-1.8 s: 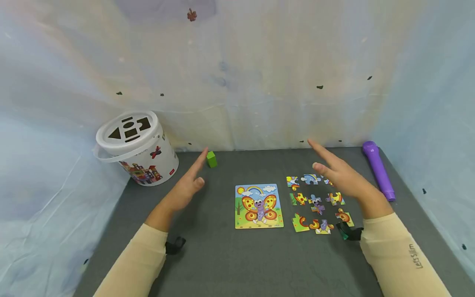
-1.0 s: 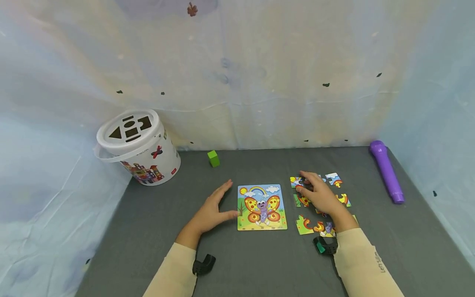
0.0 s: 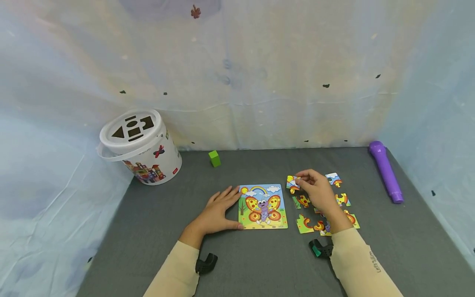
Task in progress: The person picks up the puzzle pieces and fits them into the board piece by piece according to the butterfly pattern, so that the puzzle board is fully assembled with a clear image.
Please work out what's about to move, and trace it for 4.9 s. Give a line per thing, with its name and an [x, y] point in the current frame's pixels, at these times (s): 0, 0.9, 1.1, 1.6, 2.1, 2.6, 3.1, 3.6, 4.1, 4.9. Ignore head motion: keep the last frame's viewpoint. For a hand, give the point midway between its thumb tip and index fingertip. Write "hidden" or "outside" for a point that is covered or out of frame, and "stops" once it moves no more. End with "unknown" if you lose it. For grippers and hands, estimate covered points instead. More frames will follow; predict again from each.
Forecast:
sun corner puzzle piece: [292, 183] [248, 194] stops
right hand: [293, 179] [257, 197] [257, 203] [246, 205] [241, 205] [268, 180] [318, 161] [322, 171] [313, 183] [312, 182]

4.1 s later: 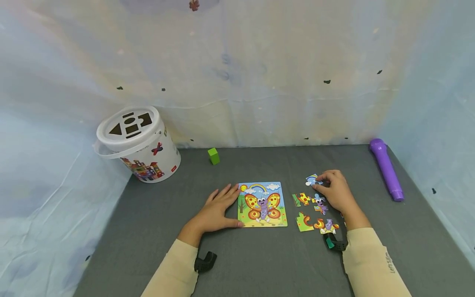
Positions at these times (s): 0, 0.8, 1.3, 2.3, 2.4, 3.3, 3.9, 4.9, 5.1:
rainbow puzzle piece: [314, 180] [315, 182] [316, 182] [260, 191] stops
right hand: [313, 181] [312, 180] [314, 180] [266, 188] [265, 187] [251, 204] [250, 206] [325, 157] [343, 156]

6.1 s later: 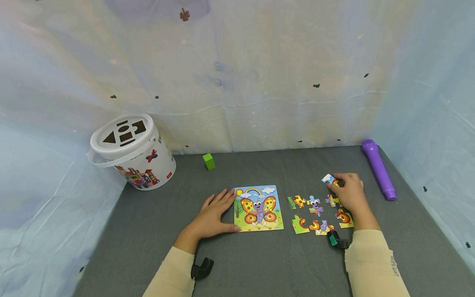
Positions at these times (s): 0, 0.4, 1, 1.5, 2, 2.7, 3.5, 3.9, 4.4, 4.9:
cloud corner puzzle piece: [330, 180] [328, 181] [321, 177] [295, 182] [272, 193] stops
right hand: [330, 179] [330, 181] [320, 173] [297, 178] [273, 189] [266, 195] [262, 207] [260, 208] [266, 191] [304, 171]

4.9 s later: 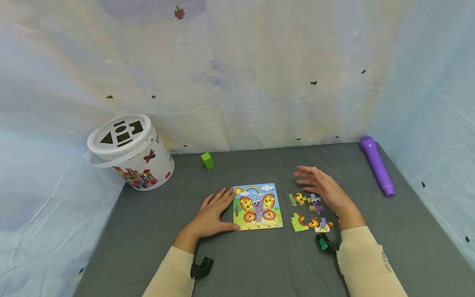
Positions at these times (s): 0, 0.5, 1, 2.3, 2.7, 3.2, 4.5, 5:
tree and wing puzzle piece: [297, 199] [297, 199] [297, 196] [244, 205] stops
right hand: [303, 169] [297, 188] [297, 195] [250, 205] [243, 211] [240, 222] [238, 225] [237, 225]

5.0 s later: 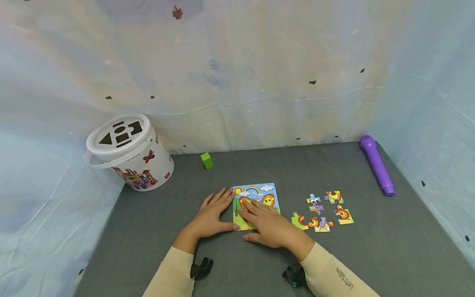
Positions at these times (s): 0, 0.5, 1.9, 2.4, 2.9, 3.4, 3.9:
right hand: [237, 225] [236, 222] [331, 178] [320, 197] [317, 205] [316, 203] [313, 203]

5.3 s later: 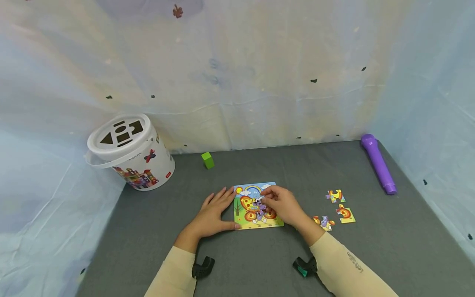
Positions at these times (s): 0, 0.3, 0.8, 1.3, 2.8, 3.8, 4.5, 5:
yellow wing puzzle piece: [336, 196] [336, 196] [336, 196] [336, 196] [336, 196] [336, 196] [336, 189] [319, 194]
right hand: [259, 199] [257, 200] [253, 215] [250, 219] [340, 176] [335, 195] [337, 191] [321, 189]

